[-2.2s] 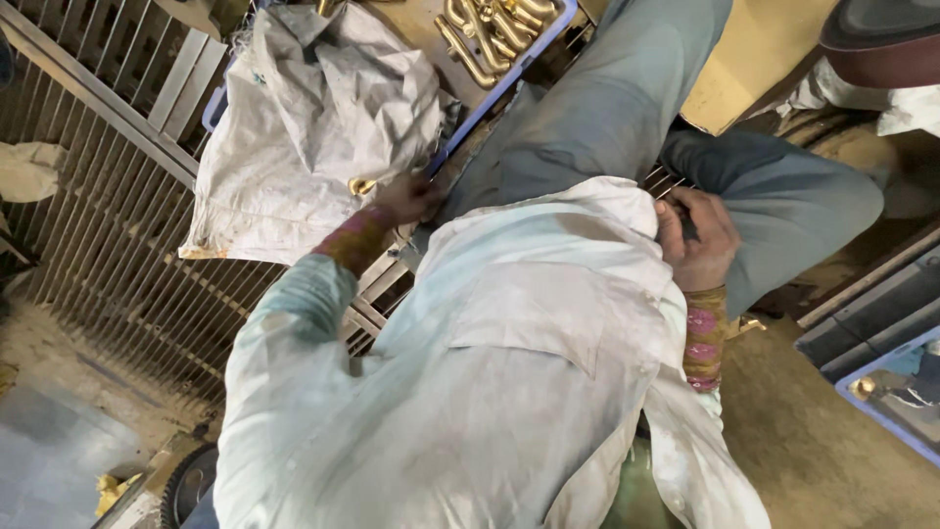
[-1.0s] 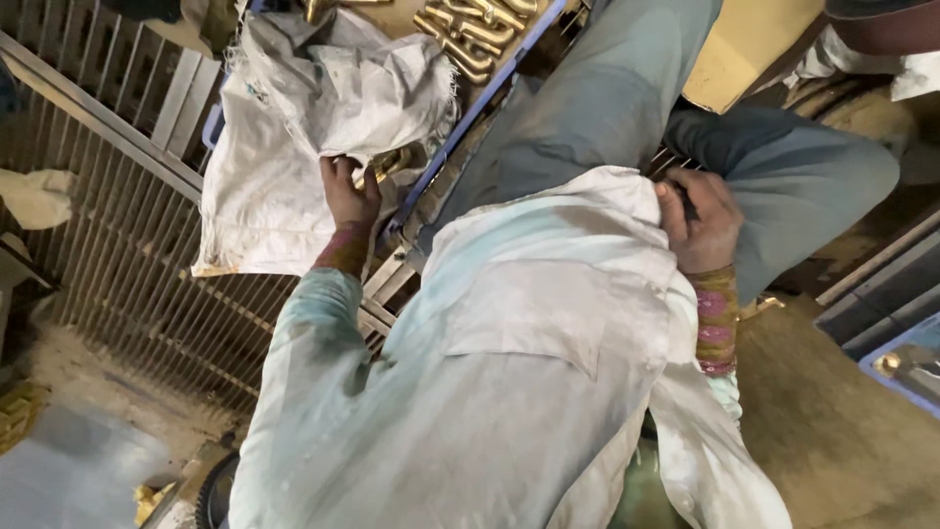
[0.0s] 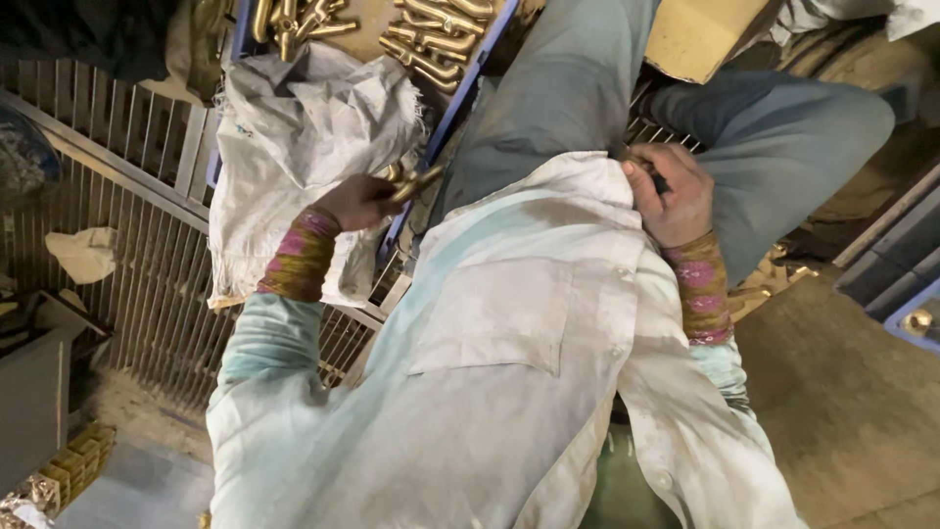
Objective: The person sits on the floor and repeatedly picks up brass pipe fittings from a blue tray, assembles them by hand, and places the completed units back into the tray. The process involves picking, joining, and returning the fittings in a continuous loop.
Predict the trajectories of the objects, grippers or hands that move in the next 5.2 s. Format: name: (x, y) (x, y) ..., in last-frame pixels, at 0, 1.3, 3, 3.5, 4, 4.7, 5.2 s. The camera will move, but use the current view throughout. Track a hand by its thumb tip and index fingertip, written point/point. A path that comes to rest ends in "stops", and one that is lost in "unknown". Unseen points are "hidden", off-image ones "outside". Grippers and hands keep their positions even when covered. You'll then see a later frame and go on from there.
brass tap fitting: (414, 184) (878, 173) hidden hidden outside outside hidden
left hand: (400, 208)/(398, 199) (779, 110)/(783, 85) (722, 0)/(718, 16) outside/(700, 14) (717, 3)/(704, 12) (731, 48)/(739, 17) (705, 0)/(699, 17)
right hand: (626, 165)/(635, 153) (742, 261)/(799, 234) unknown

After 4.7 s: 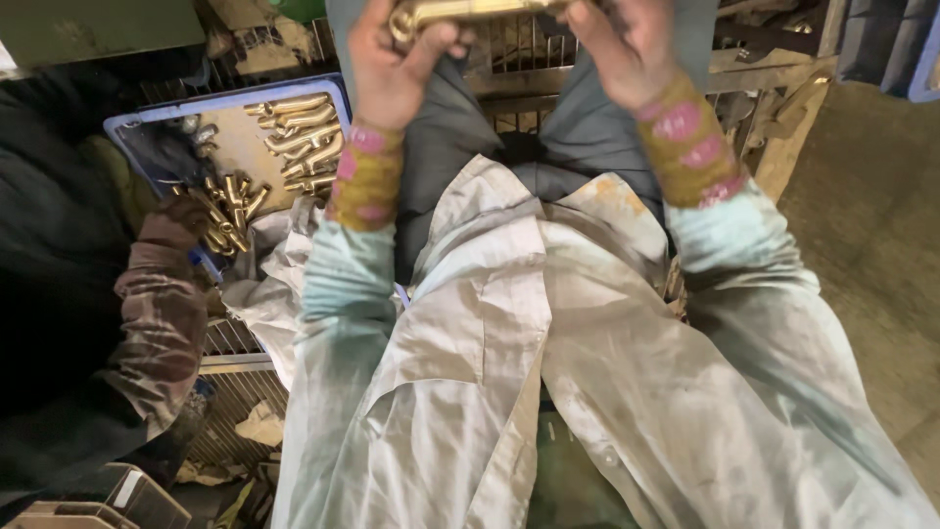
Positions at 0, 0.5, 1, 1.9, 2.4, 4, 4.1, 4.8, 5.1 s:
brass tap fitting: (485, 9) hidden hidden (508, 114) (488, 158) hidden hidden (523, 104) (516, 127)
left hand: (448, 25)/outside outside outside (483, 91)/(499, 69) (437, 89)/(471, 70) outside outside (491, 69)/(498, 7) (494, 113)/(481, 27)

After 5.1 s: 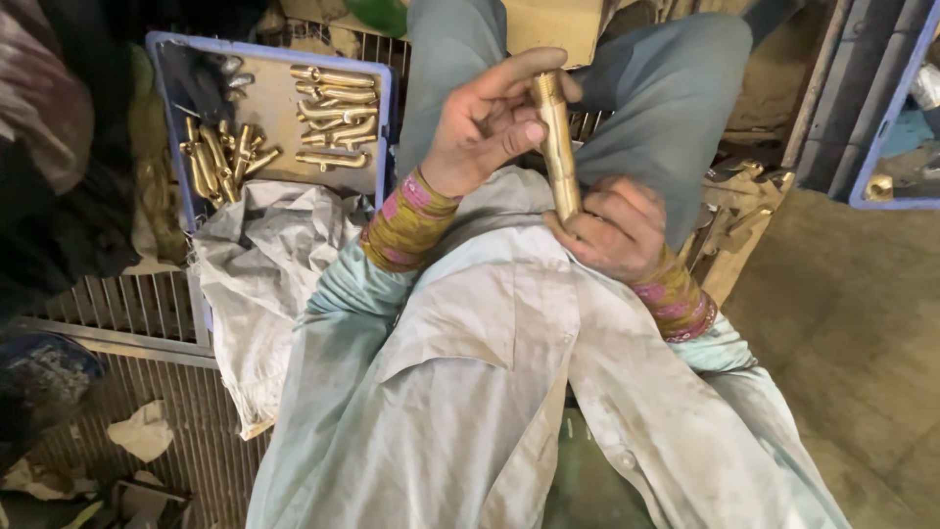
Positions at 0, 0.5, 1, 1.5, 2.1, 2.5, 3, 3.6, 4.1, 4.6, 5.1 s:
white woven sack: (264, 282) (264, 282) (264, 282) (264, 282) (283, 285) (285, 288) (284, 287) (260, 237) stops
brass tap fitting: (558, 147) (482, 100) (352, 126) (353, 135) (353, 135) (353, 135) (353, 135) hidden hidden hidden hidden
brass tap fitting: hidden hidden hidden hidden hidden hidden hidden (488, 120) (583, 96) (617, 95) (614, 95)
left hand: (541, 130)/(553, 58) (449, 71)/(448, 42) (324, 108)/(305, 101) (395, 256)/(392, 254) (333, 275)/(324, 271) (359, 242)/(349, 238) (388, 258)/(378, 248) (413, 106)/(453, 63) (542, 19)/(578, 27) (598, 8)/(612, 44) (588, 15)/(600, 47)
right hand: (546, 210)/(573, 216) (546, 174)/(561, 134) (565, 153)/(574, 129) (560, 148)/(568, 126) (561, 154)/(566, 134) (561, 154)/(565, 134) (558, 154)/(563, 134) (577, 167)/(548, 151) (572, 190)/(601, 166) (580, 194)/(622, 173) (585, 193)/(621, 165)

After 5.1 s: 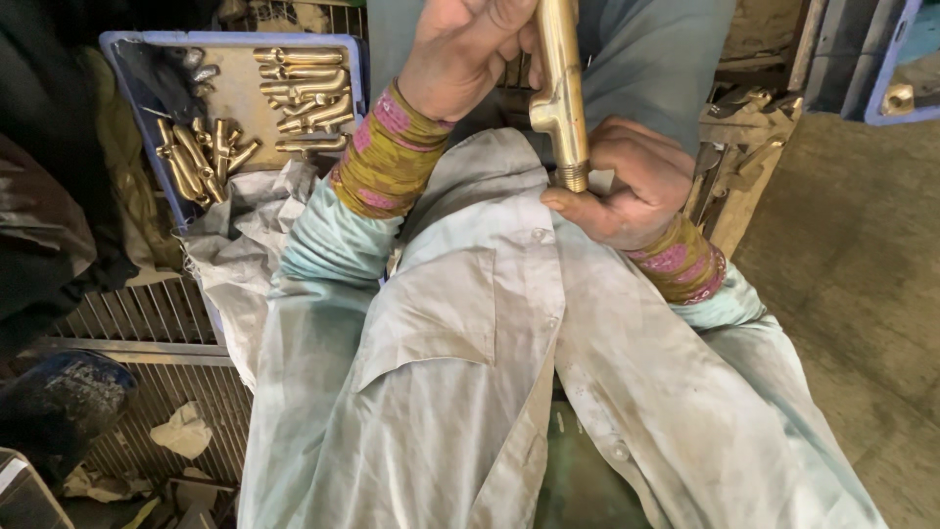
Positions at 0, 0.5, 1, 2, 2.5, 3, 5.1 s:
brass tap fitting: (562, 85) (590, 57) (592, 75) hidden hidden hidden hidden
left hand: outside/(543, 30) (550, 153)/(541, 123) (548, 63)/(564, 28) outside outside outside outside
right hand: (541, 198)/(581, 161) (592, 67)/(578, 64) (608, 119)/(615, 61) unknown

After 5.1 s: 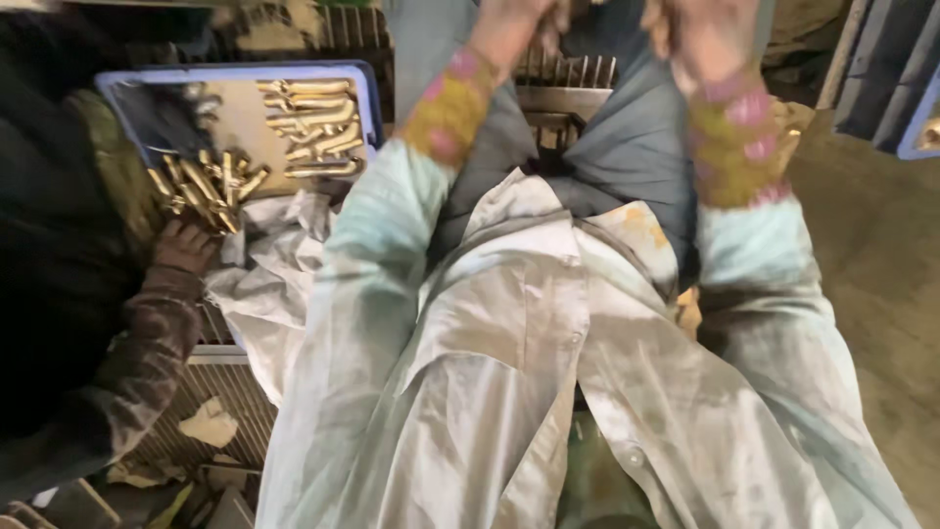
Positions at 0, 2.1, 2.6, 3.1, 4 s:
brass tap fitting: hidden hidden (598, 55) (586, 143) (596, 155)
left hand: outside/(566, 0) outside (553, 31)/(567, 9) (552, 153)/(564, 81) (580, 189)/(572, 112)

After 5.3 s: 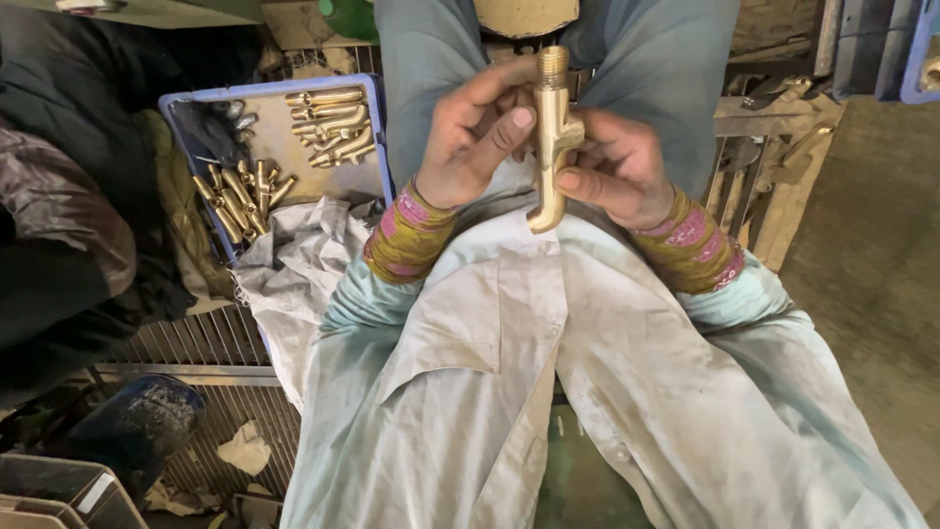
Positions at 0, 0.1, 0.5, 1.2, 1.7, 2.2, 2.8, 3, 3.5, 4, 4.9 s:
brass tap fitting: (551, 141) (553, 135) (544, 120) (570, 128) (564, 115) (521, 140) (533, 134) (535, 136) (532, 20) (503, 45) (456, 87)
left hand: (527, 119)/(544, 66) (530, 124)/(540, 64) (534, 123)/(545, 79) (522, 131)/(540, 87) (496, 152)/(498, 113) (454, 186)/(436, 117) (471, 172)/(449, 92) (470, 166)/(455, 90) (490, 27)/(483, 12) (503, 3)/(495, 13) (441, 116)/(460, 112)
right hand: (564, 182)/(545, 132) (560, 180)/(550, 124) (546, 177)/(561, 127) (584, 167)/(563, 131) (552, 152)/(566, 92) (633, 145)/(636, 93) (635, 159)/(640, 115) (631, 167)/(643, 118) (608, 28)/(586, 29) unknown

